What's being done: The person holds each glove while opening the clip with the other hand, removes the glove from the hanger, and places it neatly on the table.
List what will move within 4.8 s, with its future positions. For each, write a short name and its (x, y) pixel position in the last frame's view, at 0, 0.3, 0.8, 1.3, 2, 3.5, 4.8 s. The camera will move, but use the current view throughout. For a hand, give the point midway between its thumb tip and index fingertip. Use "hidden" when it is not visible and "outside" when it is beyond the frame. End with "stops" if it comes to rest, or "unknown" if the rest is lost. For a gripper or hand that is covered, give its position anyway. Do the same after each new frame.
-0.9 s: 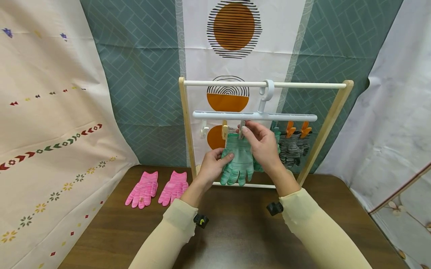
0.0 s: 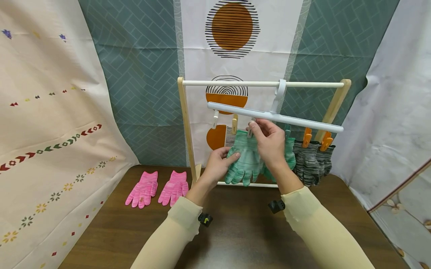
green knit glove: (244, 158) (244, 159) (244, 160) (241, 162) (232, 169) (220, 173) (197, 178)
left hand: (238, 153) (238, 153) (238, 155) (235, 157) (226, 162) (212, 164) (188, 169)
right hand: (249, 121) (251, 121) (253, 121) (254, 120) (254, 122) (253, 122) (250, 144)

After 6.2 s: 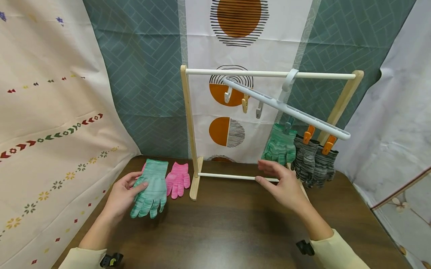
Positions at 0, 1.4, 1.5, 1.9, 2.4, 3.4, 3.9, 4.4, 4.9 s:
green knit glove: (151, 188) (126, 213) (126, 214) (126, 217) (126, 218) (118, 225) stops
left hand: (144, 178) (121, 202) (120, 203) (117, 206) (118, 201) (135, 187) (154, 179) (175, 177) (186, 176)
right hand: (256, 169) (263, 174) (265, 174) (272, 170) (278, 166) (290, 147) (289, 139) (288, 133) (286, 131)

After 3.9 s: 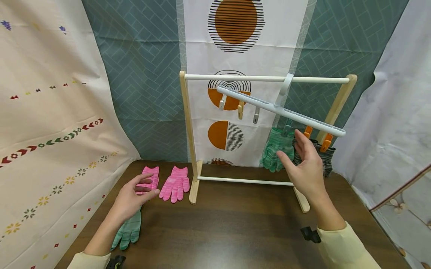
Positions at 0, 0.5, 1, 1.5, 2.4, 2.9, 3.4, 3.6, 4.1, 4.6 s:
green knit glove: (277, 148) (277, 148) (277, 148) (277, 148) (277, 148) (277, 148) (261, 155) (262, 156) stops
pale blue clip hanger: (278, 110) (278, 110) (278, 110) (275, 110) (267, 110) (265, 110) (265, 110) (266, 110) stops
left hand: (154, 182) (175, 180) (185, 179) (191, 179) (218, 169) (241, 149) (256, 142) (258, 147) stops
right hand: (286, 142) (285, 136) (283, 134) (281, 132) (278, 127) (276, 127) (275, 127) (276, 127) (278, 124) (279, 124)

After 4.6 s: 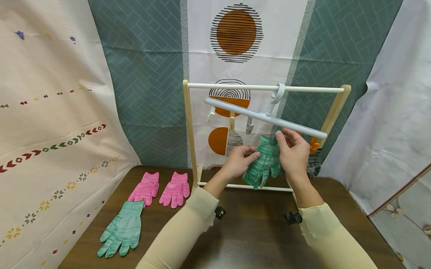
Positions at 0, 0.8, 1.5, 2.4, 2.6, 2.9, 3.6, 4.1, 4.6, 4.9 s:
green knit glove: (265, 161) (267, 161) (268, 162) (256, 166) (254, 168) (252, 169) (248, 173) (240, 174) (235, 175) (231, 176)
pale blue clip hanger: (267, 118) (273, 119) (273, 120) (277, 120) (278, 120) (277, 119) (274, 119) (273, 118) (271, 116) (271, 116)
left hand: (259, 153) (262, 153) (260, 153) (251, 156) (248, 157) (245, 159) (239, 162) (234, 162) (228, 161) (224, 162)
right hand: (278, 130) (282, 130) (283, 129) (288, 129) (289, 129) (287, 129) (286, 129) (285, 131) (284, 135) (283, 138)

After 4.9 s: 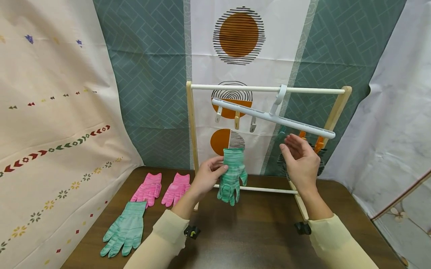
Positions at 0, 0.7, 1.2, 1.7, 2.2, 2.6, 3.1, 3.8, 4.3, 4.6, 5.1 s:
green knit glove: (232, 176) (221, 178) (219, 183) (210, 191) (198, 197) (190, 201) (184, 207) (174, 216) (174, 220) stops
left hand: (226, 163) (212, 166) (206, 173) (195, 183) (184, 190) (177, 195) (172, 204) (162, 211) (160, 211) (159, 209) (165, 203)
right hand: (285, 140) (280, 151) (278, 159) (277, 164) (276, 168) (275, 172) (274, 176) (275, 179) (278, 178) (281, 177) (292, 170)

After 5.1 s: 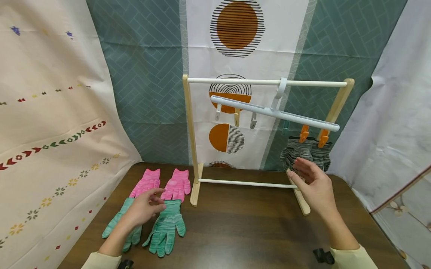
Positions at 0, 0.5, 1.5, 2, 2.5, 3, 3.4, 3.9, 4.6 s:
left hand: (163, 199) (176, 189) (197, 185) (205, 184) (213, 181) (221, 178) (233, 172) (246, 166) (269, 156)
right hand: (292, 166) (300, 155) (301, 140) (300, 135) (298, 133) (296, 132) (296, 133) (297, 134) (293, 136)

